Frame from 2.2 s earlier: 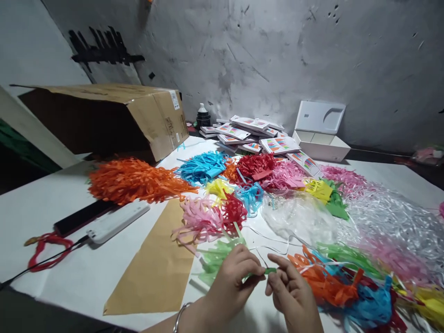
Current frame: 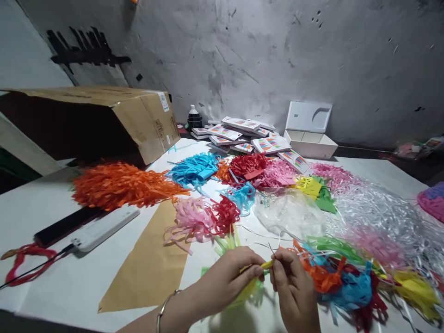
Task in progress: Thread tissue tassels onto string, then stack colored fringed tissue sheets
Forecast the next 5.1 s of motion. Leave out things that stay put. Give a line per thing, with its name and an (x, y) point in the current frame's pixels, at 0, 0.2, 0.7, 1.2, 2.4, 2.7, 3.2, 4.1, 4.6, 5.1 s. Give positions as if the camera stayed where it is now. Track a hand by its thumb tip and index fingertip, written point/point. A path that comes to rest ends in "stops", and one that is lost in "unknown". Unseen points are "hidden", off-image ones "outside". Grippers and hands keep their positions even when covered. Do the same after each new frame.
yellow tissue tassel: (248, 285) (235, 292) (246, 280) (242, 268) (236, 289) stops
pink tissue tassel: (192, 218) (192, 218) (192, 218) (192, 218) (224, 237) (241, 254) (245, 245) (237, 251) (235, 252) (246, 259)
thin metal needle: (272, 251) (276, 251) (268, 262) (259, 257) (262, 254) (262, 241) (267, 243) (259, 254) (259, 255) (259, 247)
white ribbon string: (262, 237) (262, 237) (262, 237) (262, 236) (264, 243) (247, 230) (263, 236) (252, 232) (251, 232) (255, 236)
left hand: (260, 263)/(266, 270) (262, 260)/(262, 267) (262, 260)/(259, 262) (258, 271)/(261, 275) (236, 248)/(239, 241) (246, 261)/(253, 256) (236, 241)/(246, 235) (244, 250)/(248, 256) (243, 251)/(248, 257) (246, 263)/(255, 263)
right hand: (277, 261)/(270, 260) (280, 268)/(275, 264) (274, 278)/(269, 276) (268, 267)/(262, 260) (266, 265)/(264, 263) (266, 255)/(259, 253) (267, 257)/(262, 249) (263, 269)/(256, 267) (264, 271)/(257, 268) (262, 262)/(259, 258)

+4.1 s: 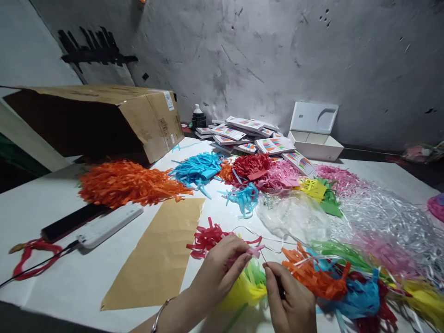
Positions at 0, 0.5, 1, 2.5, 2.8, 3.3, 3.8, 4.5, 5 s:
pink tissue tassel: (243, 255) (241, 255) (252, 263) (272, 303) stops
red tissue tassel: (208, 240) (208, 240) (208, 240) (242, 259) (241, 274) (246, 289) (242, 291) (248, 277) (258, 271)
thin metal needle: (264, 258) (264, 259) (263, 250) (259, 256) (274, 253) (266, 252) (261, 259) (262, 265) (265, 262)
white ribbon string: (257, 234) (256, 234) (260, 238) (269, 242) (255, 236) (253, 235) (255, 235) (253, 232) (258, 232)
left hand: (249, 253)/(253, 259) (247, 254)/(252, 260) (251, 267)/(259, 267) (252, 251)/(246, 255) (255, 263)/(248, 266) (253, 268)/(259, 268) (253, 258)/(255, 266) (249, 264)/(257, 259) (255, 281)/(264, 280)
right hand: (268, 274)/(261, 271) (268, 275)/(262, 271) (267, 266)/(263, 261) (264, 274)/(256, 262) (271, 266)/(265, 260) (268, 265)/(263, 257) (266, 275)/(256, 270) (264, 272)/(256, 280) (270, 261)/(267, 270)

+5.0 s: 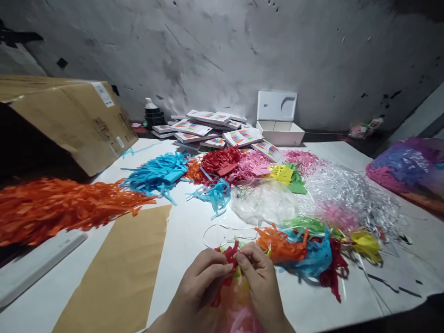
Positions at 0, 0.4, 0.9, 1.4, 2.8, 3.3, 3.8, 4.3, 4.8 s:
red tissue tassel: (226, 268) (216, 262) (238, 241) (235, 246) stops
blue tissue tassel: (215, 196) (215, 196) (220, 193) (224, 207) (214, 261) (202, 275) (178, 317) (172, 328) outside
thin metal needle: (234, 256) (240, 249) (248, 241) (255, 233) hidden hidden (216, 266) (211, 270) (210, 277)
white ribbon string: (225, 228) (244, 227) hidden hidden hidden hidden (197, 237) stops
left hand: (226, 278)/(233, 275) (218, 237)/(225, 238) (222, 189)/(220, 183) (225, 241)/(238, 239) (216, 247)/(219, 234) (208, 258)/(215, 262) (204, 266)/(212, 269) (204, 268)/(210, 275) (206, 276)/(208, 289)
right hand: (238, 254)/(238, 264) (244, 256)/(241, 264) (254, 250)/(249, 250) (254, 251)/(250, 246) unknown

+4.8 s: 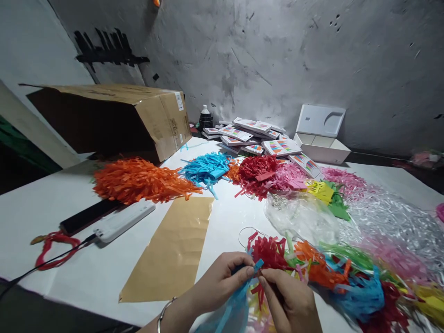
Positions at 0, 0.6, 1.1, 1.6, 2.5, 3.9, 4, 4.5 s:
blue tissue tassel: (232, 307) (224, 301) (247, 303) stops
orange tissue tassel: hidden (178, 189) (169, 189) (242, 250) (244, 285) (243, 276) (241, 279) (240, 289)
left hand: (258, 269)/(254, 282) (253, 284)/(256, 290) (185, 182)/(181, 178) (246, 271)/(243, 279) (253, 259)/(253, 263) (254, 272)/(255, 273) (254, 275)/(257, 278) (254, 269)/(256, 272)
right hand: (266, 281)/(259, 277) (257, 268)/(258, 273) unknown

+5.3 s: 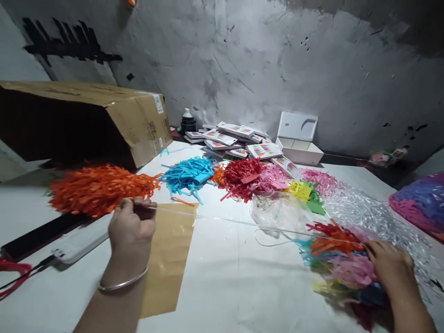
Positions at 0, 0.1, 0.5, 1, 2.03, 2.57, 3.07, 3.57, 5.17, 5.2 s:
pink tissue tassel: (352, 270) (347, 272) (342, 283) (342, 283) (342, 283) (342, 283) (323, 292) hidden (184, 249) (183, 251)
red tissue tassel: (333, 233) (330, 234) (325, 235) (325, 235) (325, 235) (325, 235) (337, 235) (272, 188) (193, 194) (194, 195)
blue tissue tassel: (309, 250) (311, 253) (319, 263) (319, 263) (319, 263) hidden hidden hidden (208, 252) (210, 252)
orange tissue tassel: (333, 245) (334, 244) (325, 250) (325, 250) (325, 250) (325, 250) (334, 236) (247, 195) (169, 206) (168, 208)
multicolored tassel garland: (364, 291) (363, 292) (370, 272) (370, 272) (370, 272) (370, 272) (367, 298) (278, 254) (221, 237) (222, 237)
thin metal needle: (142, 204) (143, 209) (193, 214) hidden hidden hidden hidden hidden hidden hidden
white ribbon string: (236, 222) (238, 230) (215, 249) (212, 238) (262, 278) (245, 302) (299, 289) (287, 294) (311, 266) (310, 267)
left hand: (138, 195)/(132, 202) (140, 194)/(134, 201) (199, 208)/(199, 216) (211, 219)/(211, 224) (269, 292)/(276, 283) (269, 233)/(262, 230) (342, 250)/(338, 253) (271, 213)/(253, 222) (193, 229)/(187, 221) (195, 228)/(189, 220)
right hand: (368, 246)/(360, 245) (362, 245)/(353, 239) (218, 257)/(217, 236) (218, 241)/(218, 246) (264, 279)/(266, 298) outside unknown

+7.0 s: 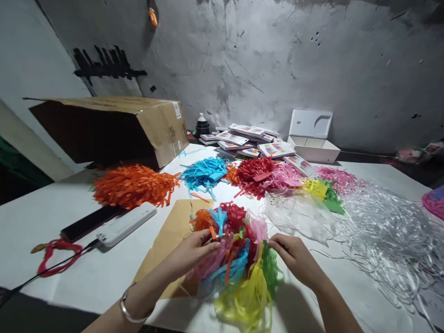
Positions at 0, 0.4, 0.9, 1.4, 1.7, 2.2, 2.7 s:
green tissue tassel: (271, 268) (275, 277) (277, 253) (278, 252) (277, 243) (270, 265) (265, 266)
yellow tissue tassel: (250, 294) (262, 301) (259, 291) (259, 307) (261, 304) hidden hidden
pink tissue tassel: (212, 259) (213, 283) hidden hidden hidden hidden hidden
red tissue tassel: (234, 218) (236, 232) (239, 214) (226, 229) (224, 241) (216, 328) (210, 320)
blue tissue tassel: (234, 266) (253, 279) (228, 231) (224, 247) (241, 255) (246, 332) (241, 321)
orange tissue tassel: (204, 222) (208, 263) (206, 259) (203, 270) (222, 287) (276, 320) (266, 307)
multicolored tassel garland: (241, 252) (244, 261) (250, 254) (249, 251) (248, 258) (243, 286) (239, 287)
white ribbon string: (260, 241) (257, 253) (261, 240) (311, 264) (253, 278) (278, 271) (281, 264)
left hand: (222, 244)/(214, 249) (220, 248)/(218, 256) (259, 246)/(263, 250) (251, 277)/(254, 286) (245, 288)/(260, 281) (268, 283)/(272, 277) (256, 257)/(267, 249)
right hand: (269, 241)/(270, 254) (283, 254)/(283, 265) (260, 244)/(253, 252) (247, 259)/(247, 271) (256, 259)/(257, 272) (276, 271)/(277, 289) (309, 271)/(307, 284)

